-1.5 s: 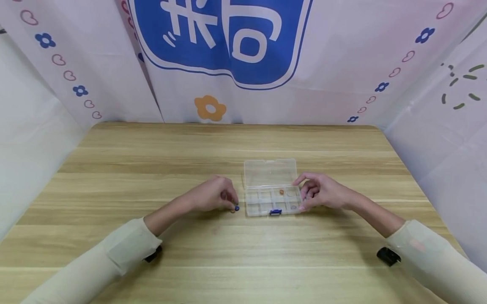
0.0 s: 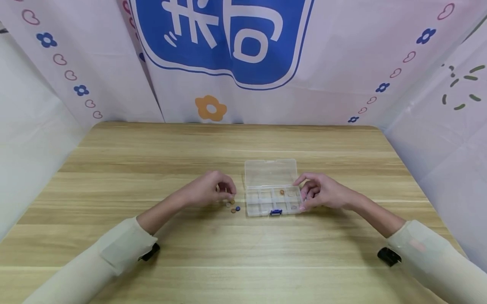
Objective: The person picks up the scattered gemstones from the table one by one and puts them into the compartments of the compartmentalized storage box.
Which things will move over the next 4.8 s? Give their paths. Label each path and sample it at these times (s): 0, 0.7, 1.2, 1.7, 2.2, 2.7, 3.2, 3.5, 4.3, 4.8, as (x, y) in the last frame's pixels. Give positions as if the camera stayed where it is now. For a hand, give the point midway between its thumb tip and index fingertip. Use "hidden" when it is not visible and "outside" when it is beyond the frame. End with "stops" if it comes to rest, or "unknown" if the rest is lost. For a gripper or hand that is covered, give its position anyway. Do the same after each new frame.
small clear gemstone: (234, 197) (237, 190) (241, 186) (249, 188) (261, 192) (276, 194) hidden hidden hidden hidden
left hand: (227, 198) (230, 191) (233, 188) (241, 190) (254, 194) (268, 195) (274, 196) (274, 197) (268, 198) (245, 195)

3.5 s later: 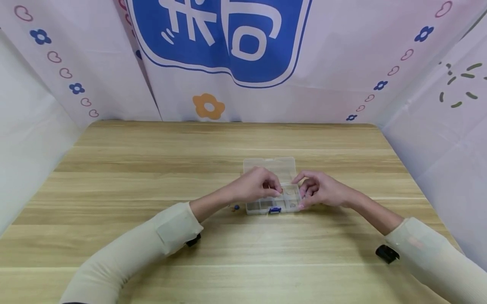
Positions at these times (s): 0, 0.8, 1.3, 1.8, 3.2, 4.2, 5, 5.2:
small whitish gemstone: (227, 204) (227, 204) (227, 204) (227, 204) (228, 202) (246, 188) (259, 188) (261, 188)
left hand: (273, 195) (267, 196) (244, 193) (223, 194) (221, 202) (239, 189) (251, 189) (253, 189)

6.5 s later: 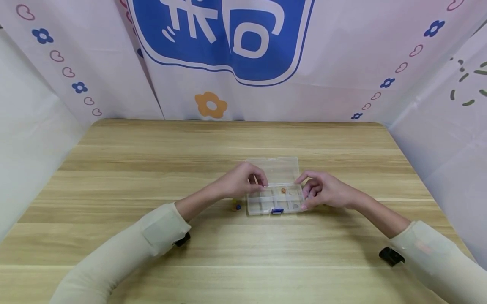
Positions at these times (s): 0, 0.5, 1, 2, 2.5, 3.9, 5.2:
yellow gemstone: (234, 202) (234, 202) (234, 202) (235, 202) (236, 201) (249, 195) (268, 201)
left hand: (258, 188) (241, 190) (231, 198) (228, 203) (229, 200) (241, 196) (261, 203)

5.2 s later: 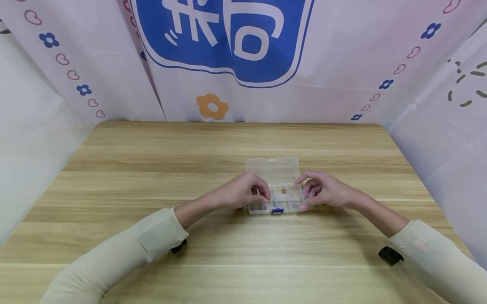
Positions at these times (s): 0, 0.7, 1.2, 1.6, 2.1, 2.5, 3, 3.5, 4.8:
orange gemstone: (234, 209) (234, 209) (234, 209) (235, 209) (236, 209) (237, 209) (238, 203) (241, 201) (248, 195)
left hand: (261, 203) (253, 199) (240, 202) (234, 209) (232, 210) (232, 208) (231, 204) (233, 202) (240, 196)

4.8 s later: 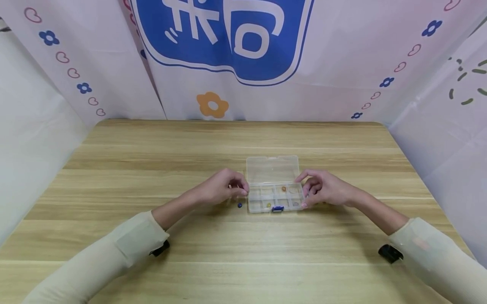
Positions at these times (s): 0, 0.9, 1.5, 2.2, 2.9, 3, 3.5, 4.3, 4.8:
left hand: (240, 194) (245, 188) (245, 186) (236, 191) (234, 204) (234, 205) (234, 207) (232, 206) (234, 199)

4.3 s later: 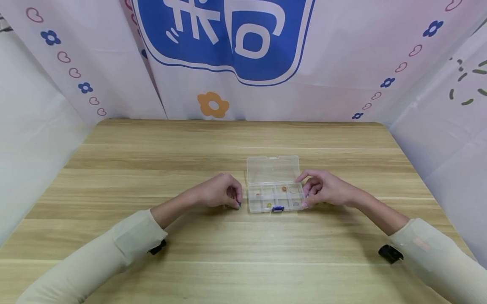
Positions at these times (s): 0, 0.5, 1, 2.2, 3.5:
blue gemstone: (239, 204) (241, 197) (246, 193) (254, 197) (259, 207)
left hand: (232, 205) (235, 199) (239, 194) (248, 197) (229, 189)

